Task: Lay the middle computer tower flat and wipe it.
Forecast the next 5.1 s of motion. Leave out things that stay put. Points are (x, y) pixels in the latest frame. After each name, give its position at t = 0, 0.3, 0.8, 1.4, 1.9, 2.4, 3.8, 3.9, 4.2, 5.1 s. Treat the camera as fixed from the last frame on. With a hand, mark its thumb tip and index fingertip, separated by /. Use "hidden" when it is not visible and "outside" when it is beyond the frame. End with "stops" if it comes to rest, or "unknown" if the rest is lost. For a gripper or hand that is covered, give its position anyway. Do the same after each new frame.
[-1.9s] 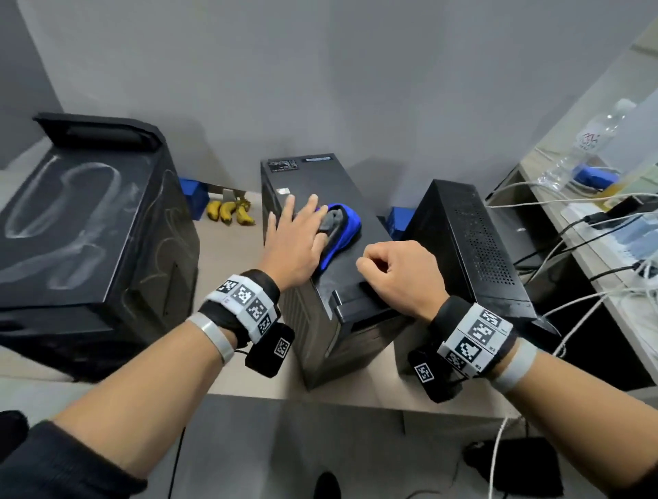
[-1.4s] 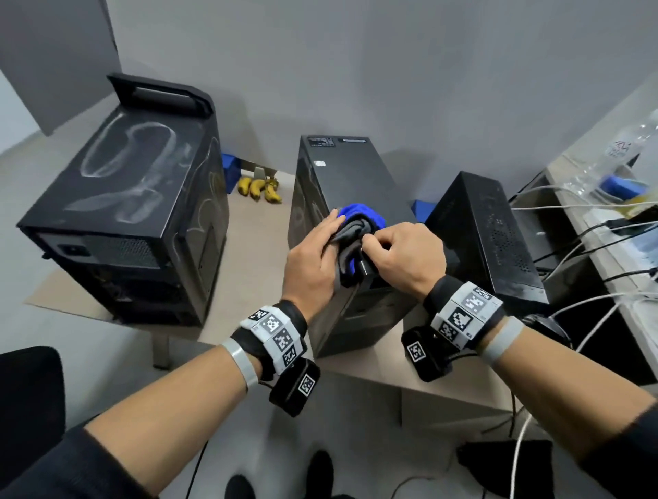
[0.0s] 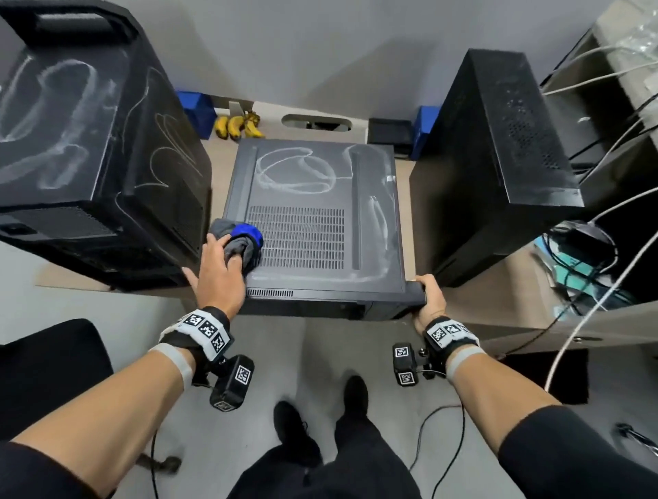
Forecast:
blue and grey cloth: (239, 242) (248, 247) (327, 277) (212, 270) (277, 278) (316, 257) (367, 191) (365, 168) (329, 195) (309, 171)
left hand: (232, 257)/(224, 235) (252, 267)/(239, 242) (311, 273)/(318, 251) (187, 246)/(227, 250) (231, 225)/(230, 243) (260, 248)/(217, 239) (286, 216)/(220, 199) (285, 219)/(221, 201) stops
right hand: (415, 280)/(415, 285) (423, 278)/(413, 276) (331, 281)/(334, 248) (217, 285)/(207, 256) (287, 293)/(277, 255) (313, 268)/(325, 232) (360, 184)/(386, 164) (357, 167)/(383, 147) (327, 201)/(328, 169) (305, 178)/(304, 147)

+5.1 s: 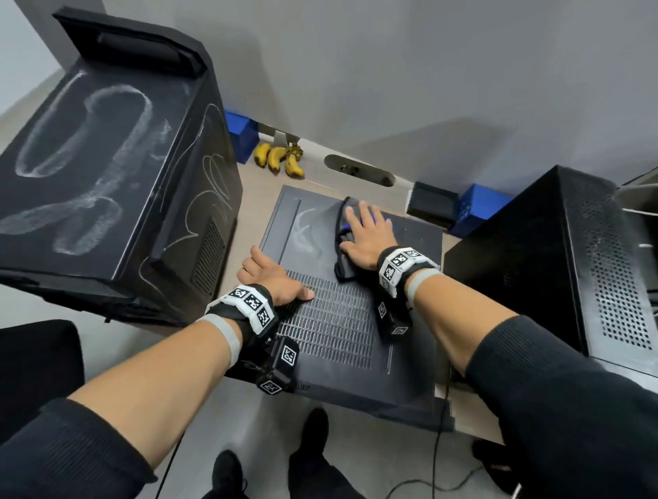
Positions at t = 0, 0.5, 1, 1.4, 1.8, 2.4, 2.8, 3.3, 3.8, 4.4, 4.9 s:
blue and grey cloth: (347, 237) (293, 248) (283, 241) (276, 256) (317, 219) (329, 219) (329, 221) (372, 260) (309, 323) (280, 297) (278, 257)
left hand: (311, 294)/(247, 250) (306, 299)/(244, 249) (304, 299)/(246, 249) (297, 298)/(247, 249) (300, 298)/(245, 250) (299, 299)/(245, 251) (297, 297)/(245, 249) (300, 296)/(246, 249) (261, 296)/(254, 289) (232, 287)/(254, 308) (219, 286)/(239, 287)
right hand: (342, 244)/(348, 209) (294, 258)/(282, 221) (286, 248)/(269, 215) (280, 266)/(265, 230) (313, 222)/(318, 194) (324, 223)/(325, 200) (329, 222)/(329, 197) (369, 270)/(370, 236) (326, 309)/(306, 297) (296, 325)/(273, 294) (282, 286)/(267, 252)

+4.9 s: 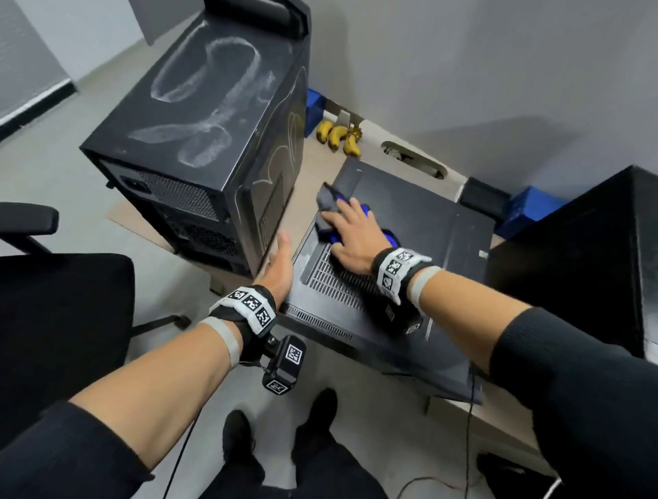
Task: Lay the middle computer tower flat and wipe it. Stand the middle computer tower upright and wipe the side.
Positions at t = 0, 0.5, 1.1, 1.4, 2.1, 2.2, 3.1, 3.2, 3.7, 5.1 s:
slim black Lenovo computer tower: (391, 268) (389, 275) (390, 269) (391, 271) (388, 271) (389, 273) (398, 290) (398, 290) (393, 281) (414, 251)
blue and grey cloth: (337, 218) (321, 222) (435, 345) (404, 347) (421, 352) (374, 341) (440, 321) (416, 306) (283, 271) (308, 304)
left hand: (276, 239)/(287, 248) (268, 231)/(299, 255) (360, 265)/(296, 233) (360, 284)/(295, 234) (363, 284)/(297, 231) (363, 280)/(297, 231) (459, 304)/(466, 330) (431, 291)/(431, 295) (291, 288)/(269, 273) (309, 287)/(316, 294)
right hand: (336, 245)/(327, 212) (322, 247)/(310, 219) (462, 375)/(428, 358) (402, 377)/(374, 341) (398, 375)/(393, 334) (363, 373)/(348, 331) (442, 340)/(453, 312) (484, 367)/(483, 348) (454, 398)/(460, 375) (423, 308)/(432, 271)

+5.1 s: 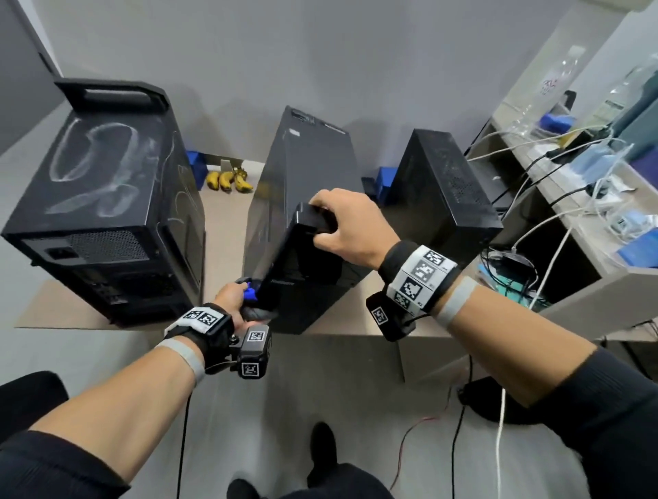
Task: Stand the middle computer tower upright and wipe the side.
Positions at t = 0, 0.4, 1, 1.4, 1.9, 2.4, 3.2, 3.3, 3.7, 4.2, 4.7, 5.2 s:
slim black Lenovo computer tower: (306, 218) (290, 217) (293, 225) (298, 220) (300, 221) (319, 221) (330, 218) stops
blue and grey cloth: (252, 298) (246, 276) (311, 156) (378, 273) (333, 338) (344, 328) (316, 333) (317, 327) (302, 337) (326, 331) (306, 333) (334, 329)
left hand: (248, 286)/(255, 287) (241, 259)/(256, 264) (309, 140)/(331, 152) (362, 227)/(326, 219) (374, 222)/(334, 224) (391, 219)/(366, 221) (364, 213)/(365, 202) stops
right hand: (317, 237)/(314, 216) (280, 244)/(266, 218) (295, 188)/(308, 124) (374, 260)/(374, 260) (327, 326)/(331, 326) (346, 312)/(356, 316) (322, 325)/(327, 322) (324, 319)/(326, 314) (303, 334)/(307, 330) (333, 323)/(335, 322) (312, 329)/(313, 326) (342, 324)/(342, 320)

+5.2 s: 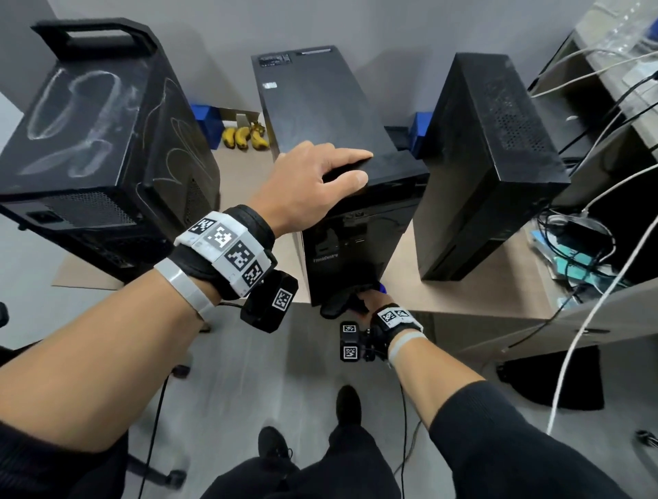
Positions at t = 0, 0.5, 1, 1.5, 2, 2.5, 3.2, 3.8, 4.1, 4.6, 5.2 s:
slim black Lenovo computer tower: (337, 175) (336, 174) (325, 174) (331, 168) (335, 171) (332, 170) (330, 163) (316, 168) (327, 178) (322, 192) (314, 206)
blue and grey cloth: (347, 301) (361, 297) (349, 255) (331, 283) (322, 301) (330, 287) (357, 299) (371, 300) (386, 296) (399, 290) (395, 291)
left hand: (360, 166)/(368, 152) (357, 168)/(366, 153) (363, 170)/(373, 154) (360, 167)/(370, 153) (362, 164)/(368, 153) (361, 166)/(367, 153) (403, 151)/(364, 177) (288, 101)/(240, 152) (257, 145)/(236, 185) (233, 228)/(234, 240) (224, 255)/(225, 262)
right hand: (356, 297)/(357, 292) (370, 291)/(372, 290) (357, 248)/(361, 236) (325, 280)/(333, 273) (314, 299)/(319, 294) (317, 282)/(322, 278) (345, 294)/(348, 291) (389, 287)/(388, 278) (401, 281)/(398, 277) (416, 281)/(427, 271) (407, 280)/(417, 275)

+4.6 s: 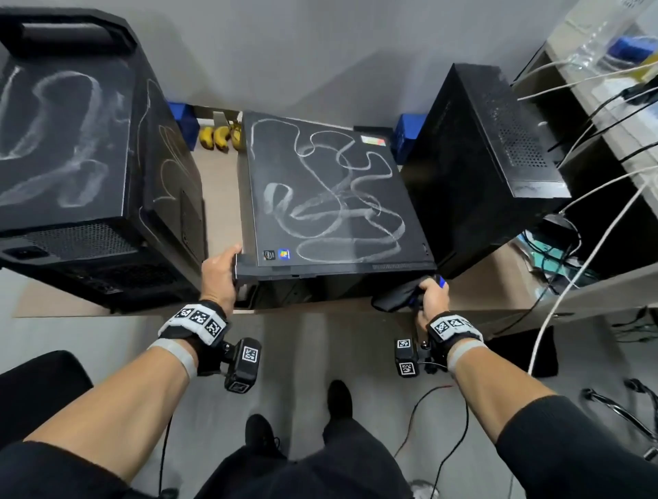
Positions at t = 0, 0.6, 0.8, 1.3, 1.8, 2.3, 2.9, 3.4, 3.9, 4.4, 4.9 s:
slim black Lenovo computer tower: (329, 204) (318, 216) (317, 218) (315, 220) (319, 214) (316, 213) (313, 212) (311, 208) (316, 209) stops
blue and grey cloth: (404, 295) (399, 295) (404, 285) (388, 234) (265, 252) (299, 231) (262, 239) (376, 198) (361, 188) (371, 186) (338, 174)
left hand: (239, 245)/(244, 259) (225, 271)/(228, 280) (225, 259)/(234, 267) (232, 262)/(244, 265) (232, 273)/(240, 264) (230, 275)/(241, 262) (233, 278)/(246, 263) (234, 211)/(231, 227) (231, 207)/(228, 229) (278, 210)/(229, 212) (279, 208)/(229, 211)
right hand: (421, 285)/(429, 275) (411, 285)/(418, 279) (420, 279)/(424, 270) (375, 257)/(383, 223) (257, 288)/(237, 264) (292, 264)/(281, 236) (265, 272)/(243, 244) (363, 214)/(379, 188) (344, 210)/(348, 182) (353, 204)/(361, 178) (328, 196)/(325, 168)

